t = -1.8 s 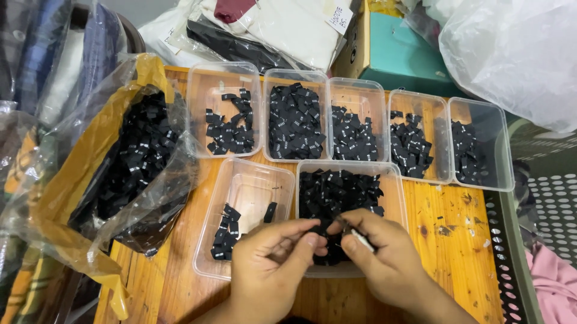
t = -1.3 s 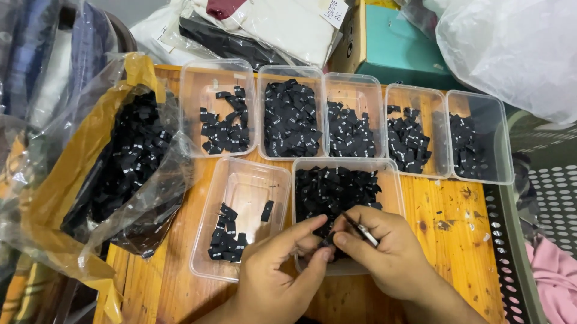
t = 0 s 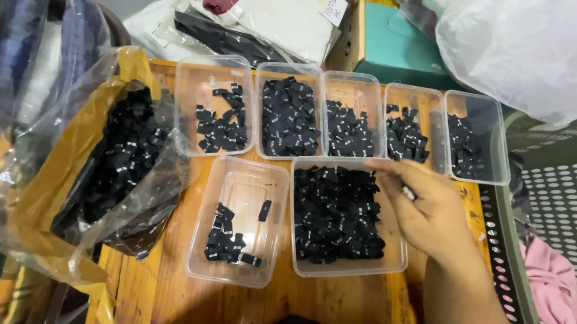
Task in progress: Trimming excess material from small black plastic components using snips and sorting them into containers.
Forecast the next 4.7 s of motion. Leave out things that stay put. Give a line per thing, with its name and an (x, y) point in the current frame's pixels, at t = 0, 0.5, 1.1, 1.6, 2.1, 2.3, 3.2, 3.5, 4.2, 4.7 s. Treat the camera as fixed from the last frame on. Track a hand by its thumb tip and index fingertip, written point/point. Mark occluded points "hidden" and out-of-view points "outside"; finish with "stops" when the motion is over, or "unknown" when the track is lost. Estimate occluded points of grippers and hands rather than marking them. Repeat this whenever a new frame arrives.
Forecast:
black and silver thread snips: (405, 190) (335, 205) (383, 199) (376, 216) (378, 219) (379, 218) (375, 220) (382, 216) (376, 203) (335, 225)
small black label piece: hidden hidden (336, 219) (334, 228) (331, 235) (332, 235) (330, 227) (333, 227) (325, 222) (316, 218)
left hand: (260, 259)/(255, 261) (259, 253)/(265, 245) (310, 224)/(319, 216) (330, 234)/(332, 211) (323, 230)/(313, 196) (323, 229)/(314, 198) (326, 227)/(327, 220) (327, 230)/(324, 225) (324, 228)/(318, 224) (310, 218)/(297, 218)
right hand: (380, 179)/(366, 166) (331, 216)/(338, 196) (344, 223)/(352, 217) (337, 241)/(346, 237) (346, 239)/(338, 235) (346, 238)/(339, 233) (339, 240)/(337, 228) (343, 233)/(342, 229) (361, 218)/(342, 217) (346, 230)/(321, 239)

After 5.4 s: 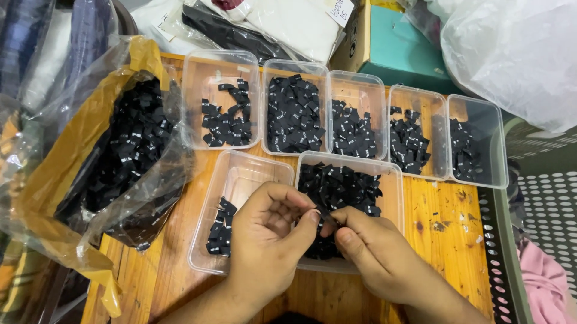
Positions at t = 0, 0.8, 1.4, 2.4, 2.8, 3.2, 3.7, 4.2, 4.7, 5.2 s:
right hand: (340, 232)/(324, 235) (340, 233)/(330, 234) (341, 233)/(332, 234) (340, 231)/(334, 236) (340, 234)/(332, 232) (342, 233)/(332, 234) (351, 227)/(336, 239) (344, 231)/(335, 242) stops

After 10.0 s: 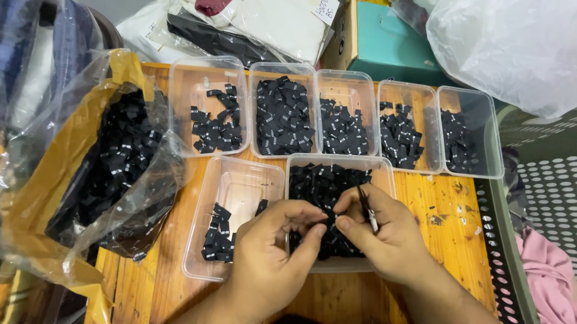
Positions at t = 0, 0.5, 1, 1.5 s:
small black label piece: (330, 219) (325, 224) (326, 223) (326, 232)
left hand: (320, 226)/(318, 213) (322, 231)/(317, 202) (325, 233)/(320, 224) (323, 238)/(315, 237)

